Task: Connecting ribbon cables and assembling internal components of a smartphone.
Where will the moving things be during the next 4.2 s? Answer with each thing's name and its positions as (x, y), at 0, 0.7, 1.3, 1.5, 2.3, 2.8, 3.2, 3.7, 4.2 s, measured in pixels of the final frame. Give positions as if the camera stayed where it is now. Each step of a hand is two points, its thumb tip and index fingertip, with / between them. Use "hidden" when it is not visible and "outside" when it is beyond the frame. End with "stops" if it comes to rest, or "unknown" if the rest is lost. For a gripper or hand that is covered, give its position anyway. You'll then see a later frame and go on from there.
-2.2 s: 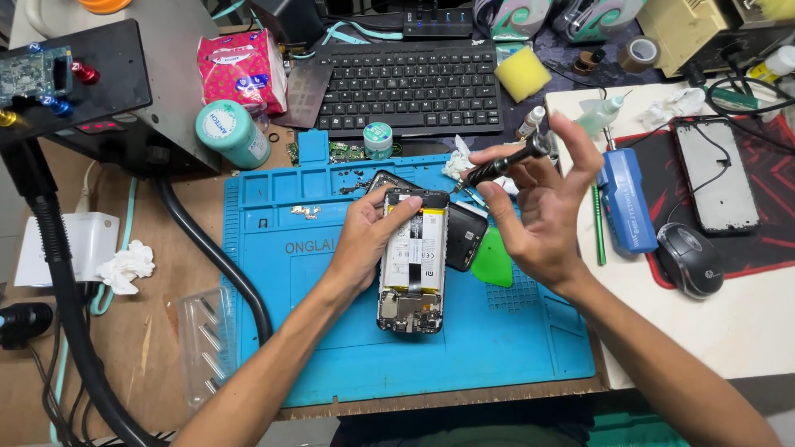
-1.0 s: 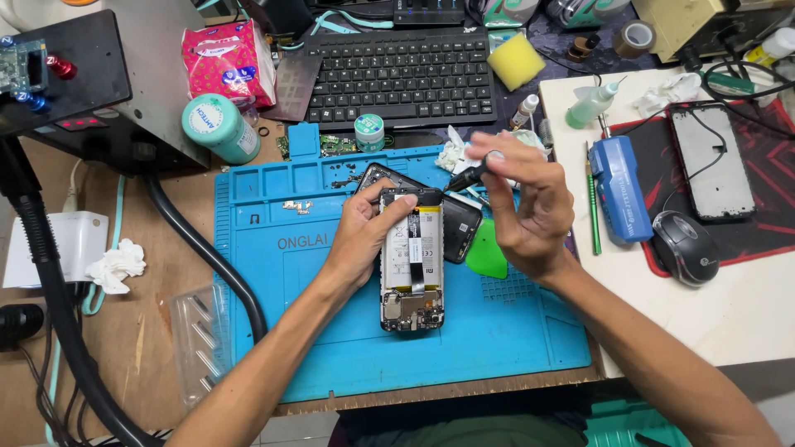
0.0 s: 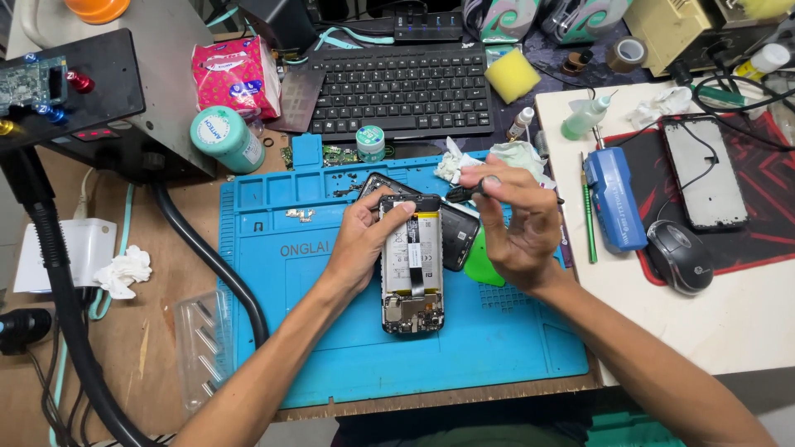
opened smartphone with exposed battery: (411, 264) (415, 262) (355, 180) (327, 162) (371, 200) (365, 200) (365, 205) (379, 210) (388, 220)
black precision screwdriver: (467, 191) (477, 200) (456, 233) (443, 229) (447, 133) (431, 144) (430, 152) (454, 117) (456, 114)
black phone back cover: (447, 228) (447, 228) (427, 227) (413, 218) (421, 186) stops
left hand: (417, 204)/(412, 212) (417, 204)/(411, 210) (326, 125)/(321, 124) (290, 111)/(290, 109) (357, 144)/(356, 141) (347, 150)/(326, 114) (348, 154)/(362, 144) (379, 155)/(390, 156) (406, 172)/(409, 161)
right hand: (469, 195)/(483, 190) (482, 198)/(497, 195) (423, 268)/(444, 203) (421, 256)/(432, 196) (444, 141)/(435, 147) (426, 148)/(424, 132) (424, 153)/(426, 140) (458, 109)/(462, 95) (463, 107)/(466, 96)

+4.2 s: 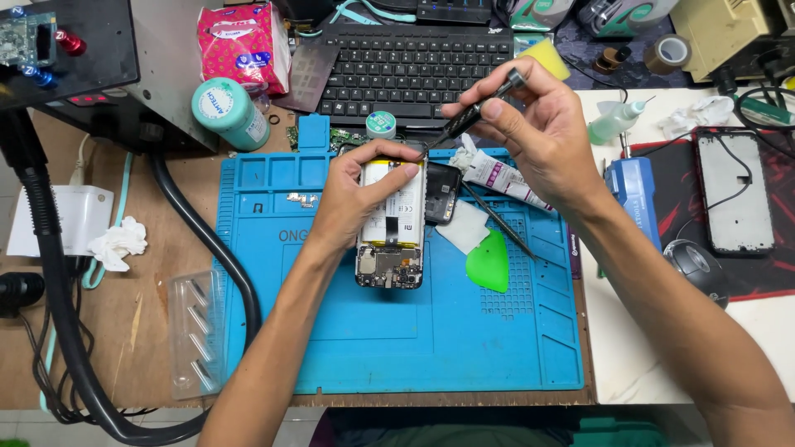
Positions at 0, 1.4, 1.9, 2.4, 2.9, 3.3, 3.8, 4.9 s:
opened smartphone with exposed battery: (391, 217) (403, 221) (410, 227) (411, 228) (410, 230) (412, 228) (411, 231) (367, 204)
black precision screwdriver: (475, 112) (465, 136) (445, 150) (440, 158) (442, 166) (441, 154) (433, 141) (445, 125)
left hand: (415, 168)/(419, 156) (384, 158)/(390, 119) (389, 167)/(397, 128) (393, 171)/(403, 131) (400, 169)/(410, 128) (404, 168)/(413, 121) (404, 166)/(415, 118) (355, 144)/(364, 129)
right hand: (483, 106)/(488, 93) (462, 145)/(489, 112) (443, 162)/(454, 148) (436, 169)/(443, 157) (425, 175)/(450, 164) (438, 159)/(446, 153) (422, 165)/(438, 134) (434, 134)/(438, 107)

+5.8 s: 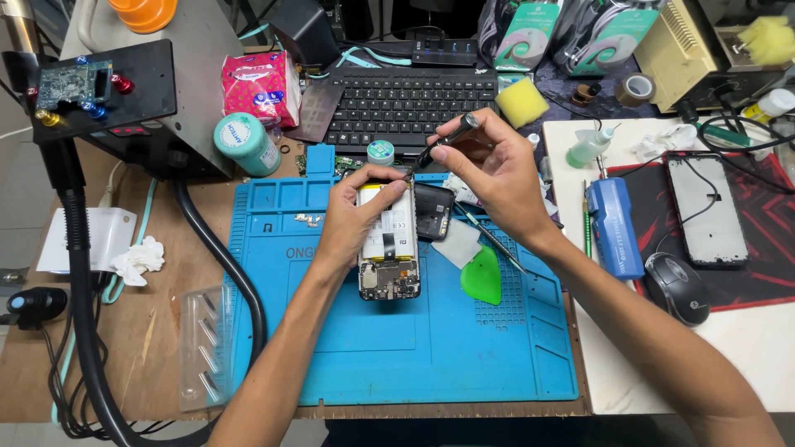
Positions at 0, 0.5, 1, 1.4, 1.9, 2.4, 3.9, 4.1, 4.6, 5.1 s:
opened smartphone with exposed battery: (388, 233) (388, 233) (391, 236) (399, 243) (405, 247) (411, 255) (411, 253) (409, 255) (348, 204) (349, 206)
black precision screwdriver: (440, 145) (440, 144) (438, 150) (446, 144) (425, 163) (429, 177) (431, 164) (429, 159) (438, 150) (428, 171)
left hand: (407, 185)/(405, 176) (406, 189)/(399, 180) (413, 194)/(406, 187) (418, 197)/(399, 145) (427, 199)/(414, 156) (436, 209)/(424, 162) (427, 217)/(415, 155) (432, 219)/(419, 157) (341, 161)/(312, 131) (338, 160)/(331, 148)
right hand: (433, 151)/(438, 129) (434, 150)/(439, 129) (429, 159)/(435, 138) (436, 158)/(482, 111) (435, 180)/(447, 155) (433, 174)/(440, 174) (439, 162)/(443, 153) (425, 167)/(444, 142) (441, 140)/(462, 126) (428, 157)/(443, 142)

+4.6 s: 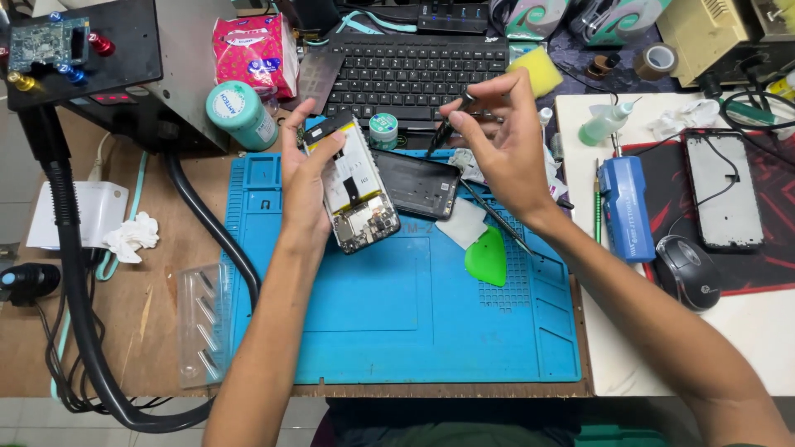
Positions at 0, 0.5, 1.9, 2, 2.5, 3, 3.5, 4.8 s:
opened smartphone with exposed battery: (350, 181) (352, 184) (402, 224) (403, 225) (403, 224) (421, 239) (418, 242) (425, 250)
black precision screwdriver: (448, 124) (436, 147) (461, 131) (463, 131) (467, 122) (442, 140) (431, 153) (435, 158)
left hand: (343, 136)/(312, 102) (340, 135)/(333, 121) (423, 171)/(424, 171) (422, 171)/(423, 171) (425, 169)/(421, 132) (432, 189)/(409, 114) (440, 191)/(416, 115) (445, 198)/(424, 125)
right hand: (452, 113)/(476, 98) (436, 132)/(453, 115) (473, 120)/(505, 97) (474, 119)/(509, 96) (476, 114)/(511, 88) (445, 146)/(463, 126) (432, 160)/(445, 144) (436, 156)/(447, 149)

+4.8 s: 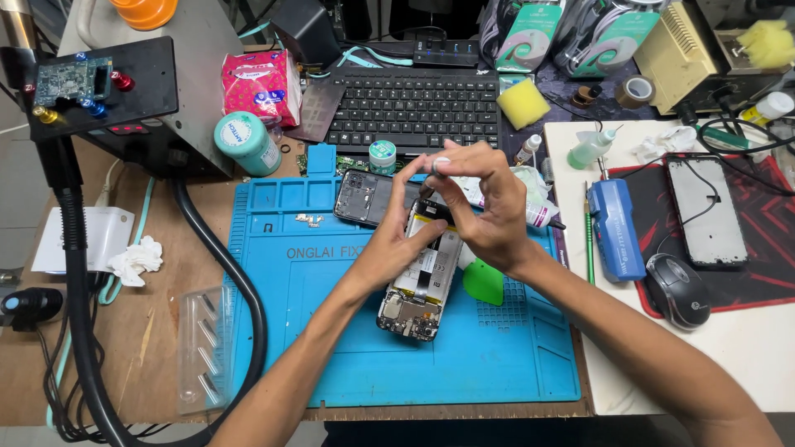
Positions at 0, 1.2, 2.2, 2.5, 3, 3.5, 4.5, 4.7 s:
opened smartphone with exposed battery: (422, 269) (414, 260) (450, 236) (401, 160) (380, 151) (426, 193) (332, 155) (298, 146)
black precision screwdriver: (431, 183) (462, 185) (500, 151) (489, 129) (461, 170) (477, 164) (455, 190) (446, 189)
left hand: (441, 220)/(420, 151) (424, 214)/(398, 150) (379, 178)/(338, 125) (409, 189)/(384, 131) (378, 164)/(383, 173) (425, 202)/(429, 194) (329, 151)/(327, 136) (288, 143)/(283, 125)
right hand: (432, 180)/(442, 174) (430, 204)/(432, 199) (480, 178)/(472, 179) (470, 140)/(461, 143) (426, 188)/(432, 184) (443, 187)/(443, 175) (440, 199)/(434, 195) (429, 198)/(422, 192)

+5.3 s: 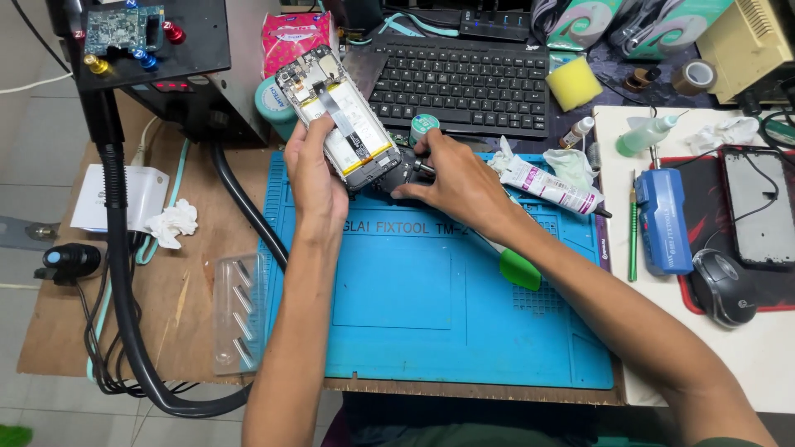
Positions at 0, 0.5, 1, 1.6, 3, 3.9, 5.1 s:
opened smartphone with exposed battery: (338, 118) (347, 120) (410, 147) (452, 165) (466, 183) (466, 194) (472, 193)
black precision screwdriver: (425, 170) (420, 164) (541, 126) (482, 215) (580, 130) (534, 158) (525, 163)
black motherboard cover plate: (397, 174) (405, 175) (498, 125) (469, 181) (533, 97) (495, 128) (482, 142)
left hand: (332, 107)/(318, 93) (341, 112)/(329, 92) (394, 134)/(396, 126) (461, 161)/(460, 141) (468, 177)/(474, 167) (471, 177)/(478, 169) (477, 183)/(479, 153)
right hand: (398, 198)/(417, 152) (400, 185)/(420, 154) (508, 123)/(515, 94) (480, 215)/(466, 205) (534, 125)/(547, 91) (498, 156)/(521, 115) (495, 170)/(498, 130)

